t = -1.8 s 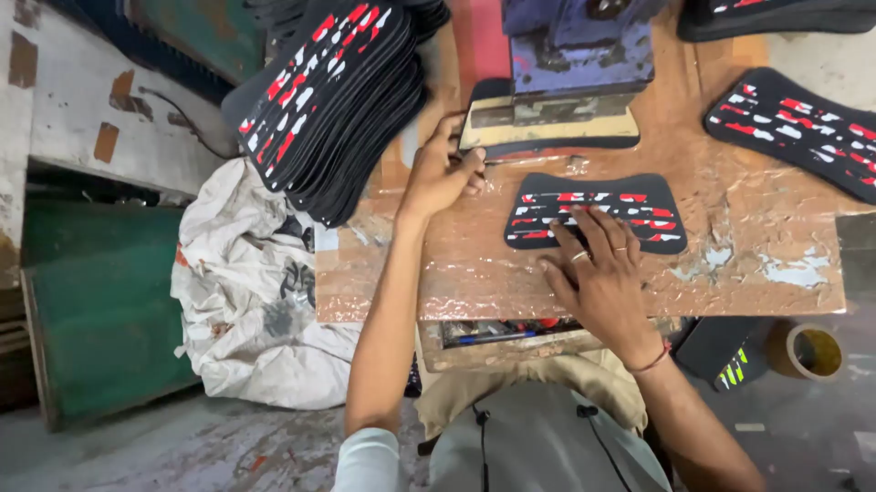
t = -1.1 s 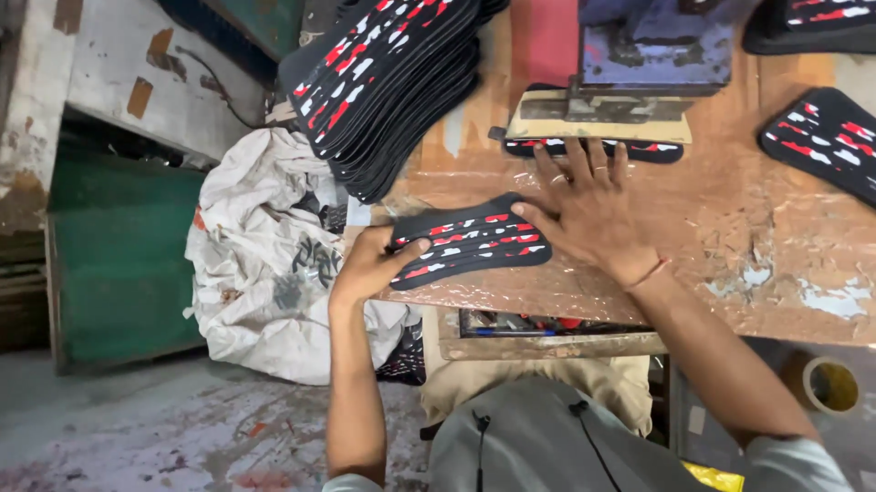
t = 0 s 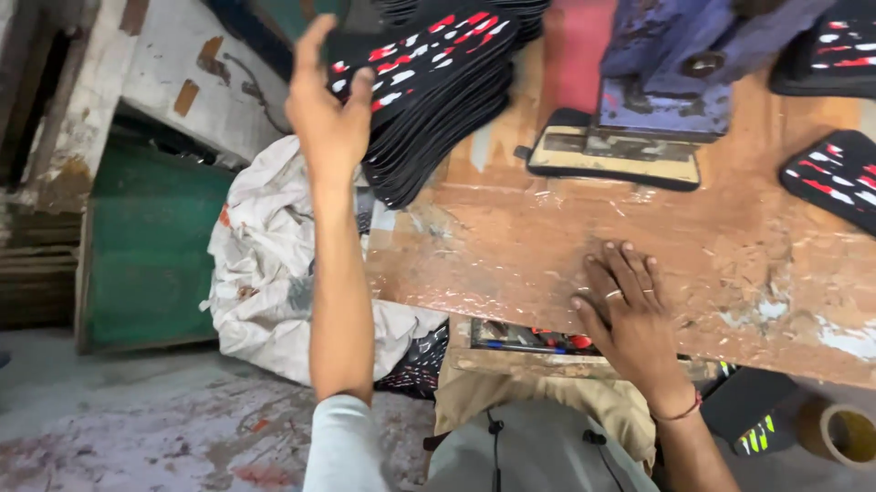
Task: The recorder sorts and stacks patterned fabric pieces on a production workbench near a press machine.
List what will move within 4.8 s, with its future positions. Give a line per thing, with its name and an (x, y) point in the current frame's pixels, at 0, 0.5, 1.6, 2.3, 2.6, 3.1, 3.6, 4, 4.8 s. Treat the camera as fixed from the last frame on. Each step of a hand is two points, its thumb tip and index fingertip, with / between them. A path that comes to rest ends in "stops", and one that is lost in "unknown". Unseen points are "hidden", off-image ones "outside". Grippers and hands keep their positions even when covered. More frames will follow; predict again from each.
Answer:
black pad with red and white print: (418, 57) (390, 87) stops
black pad with red and white print: (613, 164) (613, 164) (515, 209) (485, 251) (484, 251) (478, 258) (481, 261) (509, 258) (489, 261)
black pad with red and white print: (835, 178) (751, 252) (660, 253) (607, 175) (607, 175) (606, 180) (598, 168) stops
left hand: (361, 74)/(326, 29) (503, 224)/(499, 206) (466, 244)/(464, 198) (440, 267)/(444, 256) (442, 278)/(445, 258) (439, 276)/(443, 257) (443, 271)/(444, 255) (510, 184)/(525, 139) (443, 273)/(430, 259)
right hand: (581, 302)/(595, 258) (654, 303)/(681, 271) (579, 333)/(607, 274) (552, 265)/(571, 210) (537, 281)/(554, 224) (516, 228)/(537, 178) (530, 247)/(543, 193) (540, 224)/(562, 175) (576, 298)/(587, 252)

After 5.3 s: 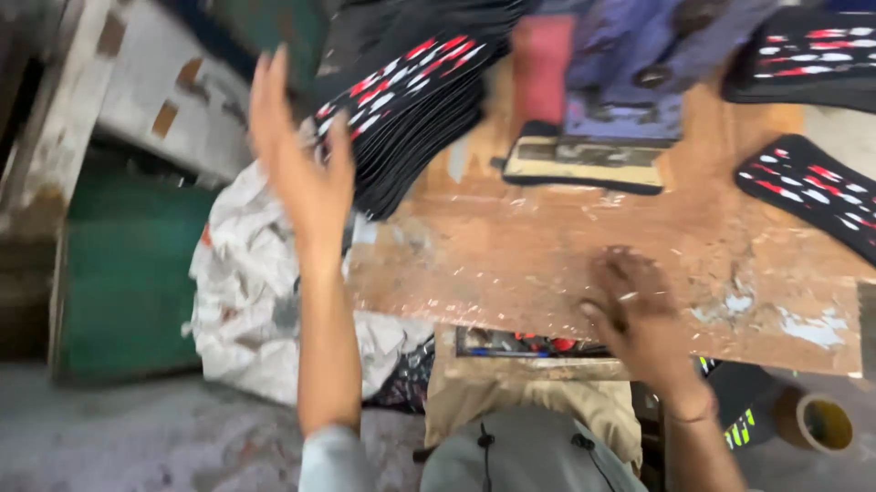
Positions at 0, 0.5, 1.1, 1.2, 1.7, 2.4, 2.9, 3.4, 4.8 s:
black pad with red and white print: (582, 175) (582, 175) (582, 175) (587, 186) (452, 250) (463, 250) (458, 250) (389, 101) (389, 101)
black pad with red and white print: (814, 191) (695, 276) (656, 256) (654, 259) (613, 249) (568, 191) (568, 191) (568, 191) (468, 236)
black pad with red and white print: hidden (843, 206) (843, 206) (843, 206) (843, 206) (843, 206) (843, 206) (843, 206) (612, 269)
left hand: (333, 101)/(278, 57) (486, 252)/(479, 229) (511, 202)/(490, 160) (521, 194)/(502, 201) (400, 301)/(402, 270) (416, 275)/(416, 273) (409, 278)/(406, 272) (312, 189)/(277, 168) (420, 270)/(419, 233)
right hand: (584, 308)/(597, 262) (596, 318)/(619, 284) (583, 301)/(592, 267) (583, 301)/(591, 269) (546, 341)/(565, 277) (532, 285)/(538, 239) (549, 315)/(557, 272) (676, 272)/(689, 243) (539, 347)/(558, 286)

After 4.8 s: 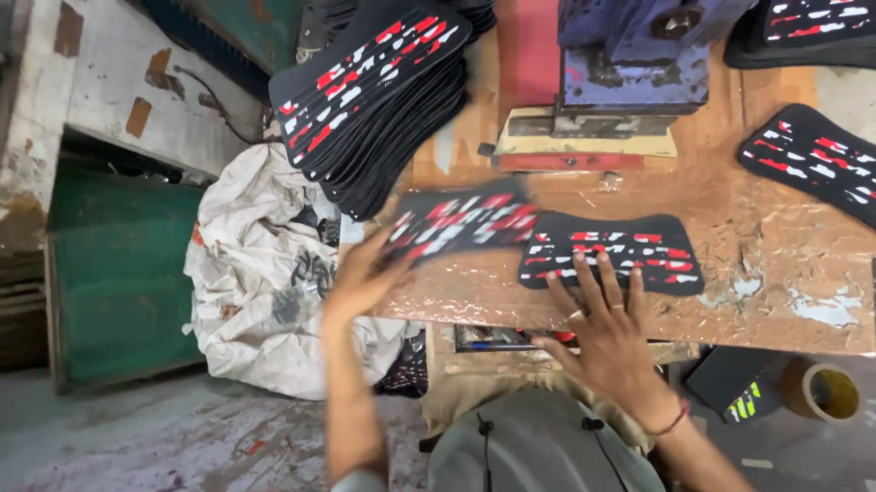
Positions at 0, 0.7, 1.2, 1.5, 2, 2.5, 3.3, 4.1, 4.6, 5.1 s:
black pad with red and white print: (458, 221) (449, 241) (405, 159) (357, 79) stops
black pad with red and white print: (609, 253) (566, 166) (566, 166) (566, 166) (566, 166) (566, 166) (434, 263) (441, 264) stops
black pad with red and white print: (814, 161) (814, 161) (814, 161) (814, 161) (630, 266) (605, 252) (586, 179) (562, 172) (559, 167) (560, 160)
left hand: (410, 259)/(407, 220) (401, 266)/(400, 266) (356, 204)/(348, 197) (306, 145)/(239, 101) (461, 227)/(454, 201) (479, 200)/(450, 161) (393, 275)/(393, 264) (404, 263)/(409, 256) (395, 262)/(403, 254) (400, 271)/(403, 254)
right hand: (535, 334)/(553, 271) (529, 285)/(538, 231) (536, 305)/(544, 260) (568, 300)/(580, 258) (587, 300)/(605, 266) (564, 281)/(566, 261) (518, 263)/(532, 198) (503, 265)/(512, 210) (472, 217)/(491, 164) (531, 289)/(538, 239)

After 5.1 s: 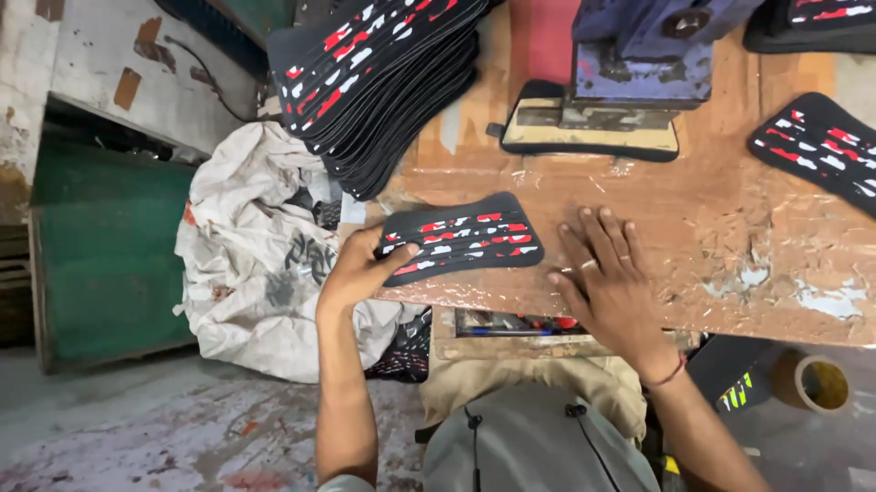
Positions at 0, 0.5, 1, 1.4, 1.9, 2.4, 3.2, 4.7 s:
black pad with red and white print: (458, 239) (380, 77) (382, 44) (382, 44) (382, 44) (382, 44) (382, 44) hidden
black pad with red and white print: (589, 142) (589, 142) (589, 142) (589, 142) (597, 143) (469, 220) (469, 234) (386, 61)
black pad with red and white print: (819, 150) (819, 150) (797, 144) (634, 228) (626, 230) (630, 229) (589, 144) (589, 144)
black pad with red and white print: hidden hidden hidden (855, 159) (855, 159) (855, 159) (855, 159) (615, 239)
left hand: (416, 251)/(418, 233) (331, 127)/(318, 112) (441, 207)/(426, 173) (481, 214)/(472, 183) (521, 150)/(500, 103) (421, 249)/(420, 208) (420, 246)/(419, 242) (479, 222)/(473, 195)
right hand: (553, 275)/(564, 223) (556, 276)/(565, 231) (722, 219)/(745, 209) (578, 267)/(593, 233) (573, 268)/(583, 235) (545, 305)/(567, 242) (539, 273)/(548, 221) (569, 273)/(576, 245)

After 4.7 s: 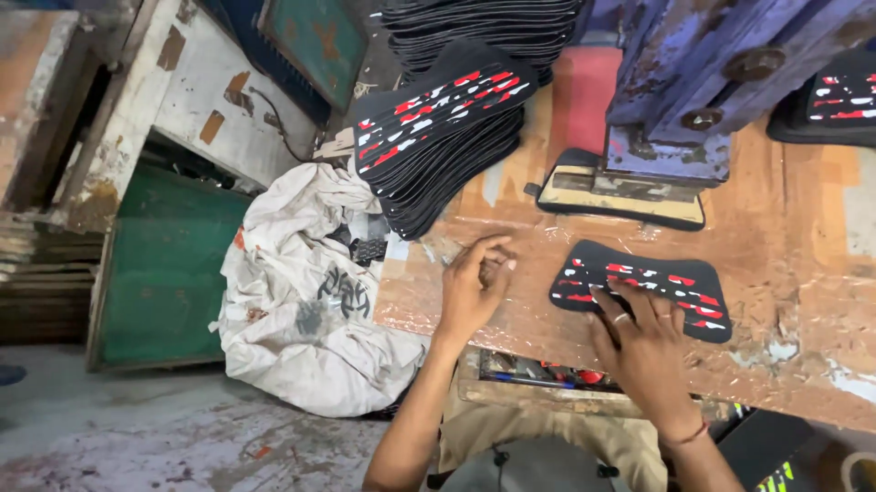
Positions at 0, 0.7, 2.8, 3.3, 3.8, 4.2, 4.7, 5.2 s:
black pad with red and white print: (620, 205) (636, 200) (493, 282) (441, 67) (453, 69) (425, 118) stops
black pad with red and white print: (641, 290) (654, 290) (623, 206) (623, 206) (623, 206) (623, 206) (623, 206) (626, 214)
stack of black printed pads: (828, 102) (828, 102) hidden hidden (834, 223) outside stops
black pad with red and white print: hidden hidden hidden hidden hidden (626, 302) (644, 291) (634, 297)
left hand: (507, 263)/(505, 237) (558, 197)/(557, 176) (434, 283)/(434, 272) (383, 92)/(339, 12) (443, 149)/(391, 61) (507, 278)/(497, 244) (513, 249)/(501, 217) (534, 207)/(532, 176)

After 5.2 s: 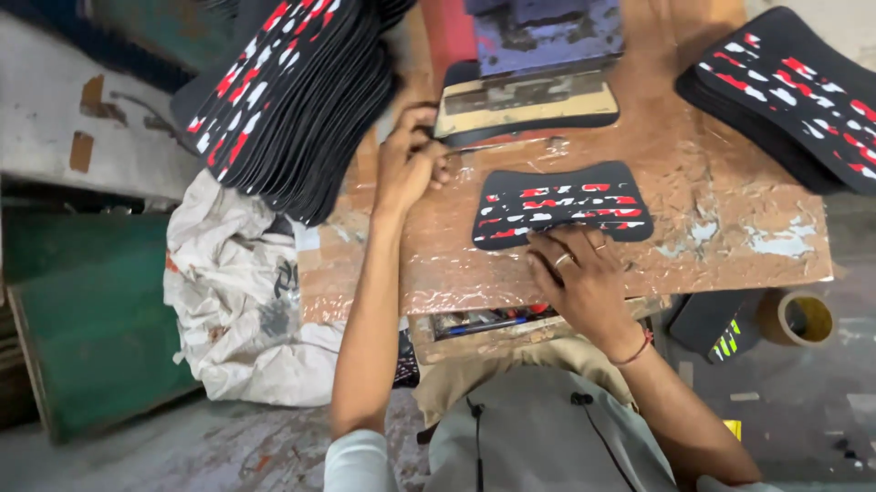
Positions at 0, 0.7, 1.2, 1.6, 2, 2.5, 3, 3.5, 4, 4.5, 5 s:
black pad with red and white print: (528, 123) (385, 232) (394, 226) (388, 228) (423, 246) (463, 239) (443, 251) (443, 251) (443, 251) (443, 251) (439, 327)
black pad with red and white print: (561, 205) (554, 192) (523, 122) (521, 120) (521, 120) (521, 120) (521, 120) (525, 117) (385, 223) (392, 217) (389, 214)
black pad with red and white print: (794, 93) (794, 93) (794, 93) (794, 93) (794, 93) (855, 64) (611, 185) (578, 202) (535, 152) (516, 131) (514, 122)
left hand: (444, 143)/(433, 112) (352, 284)/(355, 281) (356, 244)/(358, 228) (351, 243)/(353, 227) (380, 259)/(380, 246) (406, 251)/(409, 230) (409, 188)/(380, 141) (451, 143)/(439, 108) (346, 269)/(342, 248) (351, 243)/(351, 233) (353, 247)/(353, 245)
right hand: (532, 260)/(532, 239) (497, 289)/(505, 224) (448, 187)/(461, 132) (509, 257)/(511, 210) (522, 258)/(528, 215) (773, 124)/(805, 84) (556, 230)/(568, 197) (545, 239)/(558, 206) (488, 243)/(496, 174) (449, 209)/(457, 148) (508, 352)/(478, 329)

